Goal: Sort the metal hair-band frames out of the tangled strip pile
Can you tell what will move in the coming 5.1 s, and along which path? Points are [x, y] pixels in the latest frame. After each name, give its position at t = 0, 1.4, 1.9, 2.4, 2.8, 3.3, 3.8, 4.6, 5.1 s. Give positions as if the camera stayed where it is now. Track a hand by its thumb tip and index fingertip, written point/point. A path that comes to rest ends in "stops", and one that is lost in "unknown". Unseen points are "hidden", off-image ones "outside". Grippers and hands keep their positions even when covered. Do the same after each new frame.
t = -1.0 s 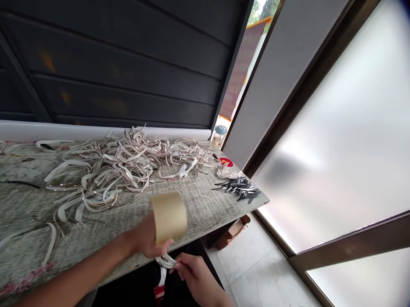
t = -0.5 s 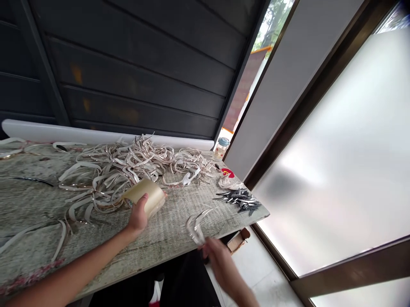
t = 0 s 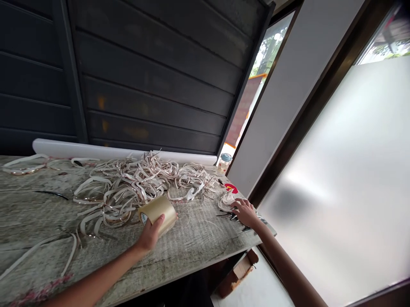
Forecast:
shiny metal hair-band frames: hidden [195, 204] [192, 215] [183, 223] [179, 226] [173, 233] [183, 227] [182, 231] [186, 225]
right hand: [234, 208]/[230, 207] [195, 204]/[193, 204] [191, 211]/[192, 214] [172, 228]/[178, 223] [170, 232]/[173, 227] [172, 230]/[171, 231] [182, 226]/[181, 225] [179, 228]/[178, 226] [189, 225]/[187, 224]

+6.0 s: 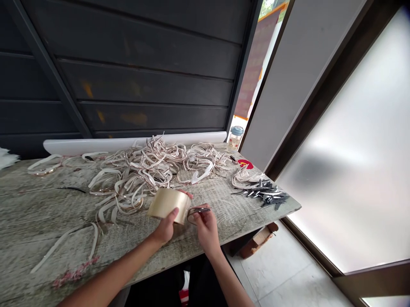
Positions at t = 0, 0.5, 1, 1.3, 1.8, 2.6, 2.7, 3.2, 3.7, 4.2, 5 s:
shiny metal hair-band frames: [198, 211] [200, 211] [203, 208] [199, 212] [200, 212] [198, 213] [198, 214] [198, 216] [197, 220] [198, 219] [200, 215]
right hand: [195, 211]/[194, 215] [195, 211]/[196, 212] [193, 209]/[193, 212] [189, 212]/[191, 213] [187, 211]/[189, 214] [184, 213]/[188, 216] [184, 214]/[188, 216] [184, 216]/[190, 220] [185, 220]/[192, 223] [185, 219]/[188, 221] [188, 212]/[187, 216]

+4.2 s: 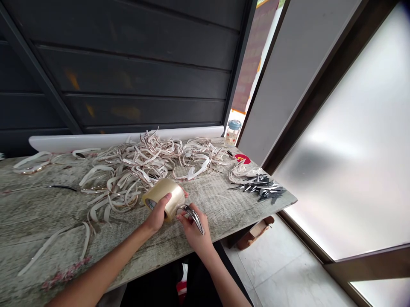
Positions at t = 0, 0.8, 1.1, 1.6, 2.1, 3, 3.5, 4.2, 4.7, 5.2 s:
shiny metal hair-band frames: [193, 217] [195, 212] [194, 212] [184, 226] [185, 218] [226, 183] stops
right hand: [180, 216]/[184, 218] [183, 209]/[181, 214] [184, 209]/[184, 212] [190, 204]/[184, 217] [192, 203]/[191, 215] unknown

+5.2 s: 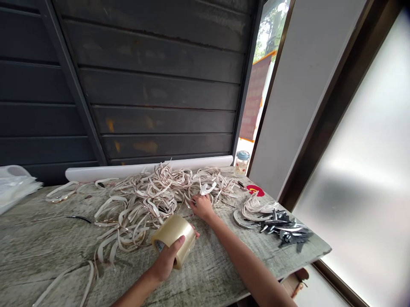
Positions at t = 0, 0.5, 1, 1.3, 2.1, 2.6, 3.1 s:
white and metal hair-band frames: [191, 203] [192, 205] [201, 209] [205, 249] [208, 248] [203, 267] [203, 266]
right hand: [190, 200]/[191, 202] [188, 205]/[192, 203] [200, 212]/[200, 210] [211, 244]/[208, 245] [214, 252]/[216, 255] [216, 281]/[207, 279] [212, 292]/[212, 297]

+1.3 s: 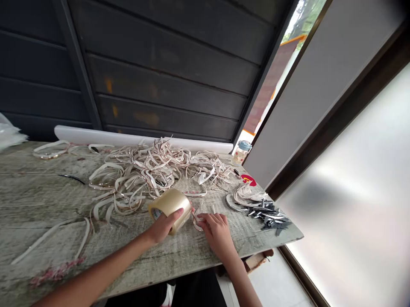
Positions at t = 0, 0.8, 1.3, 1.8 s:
white and metal hair-band frames: [197, 222] [201, 221] [195, 235] [197, 234]
right hand: [202, 219]/[199, 219] [204, 225]/[205, 228] [203, 248]/[195, 245] [201, 255]/[200, 259]

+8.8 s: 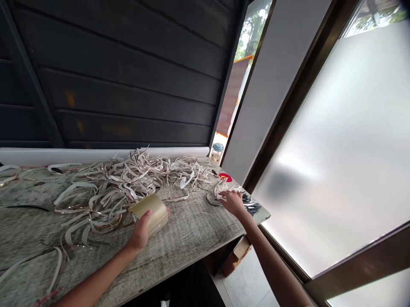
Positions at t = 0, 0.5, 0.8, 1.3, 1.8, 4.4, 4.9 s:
roll of clear packing tape: [149, 215] [158, 219] [162, 221] [161, 222] [161, 223] hidden [149, 212]
white and metal hair-band frames: hidden hidden hidden [162, 171] [158, 169] [187, 217] [189, 207]
left hand: [152, 208]/[163, 208] [166, 226]/[171, 222] [169, 235]/[175, 227] [168, 237]/[175, 232] [168, 239]/[176, 229] unknown
right hand: [220, 199]/[218, 196] [200, 190]/[197, 187] [163, 188]/[158, 188] [157, 184]/[160, 179] [157, 176]/[157, 171] [199, 211]/[194, 225] [197, 212]/[190, 218]

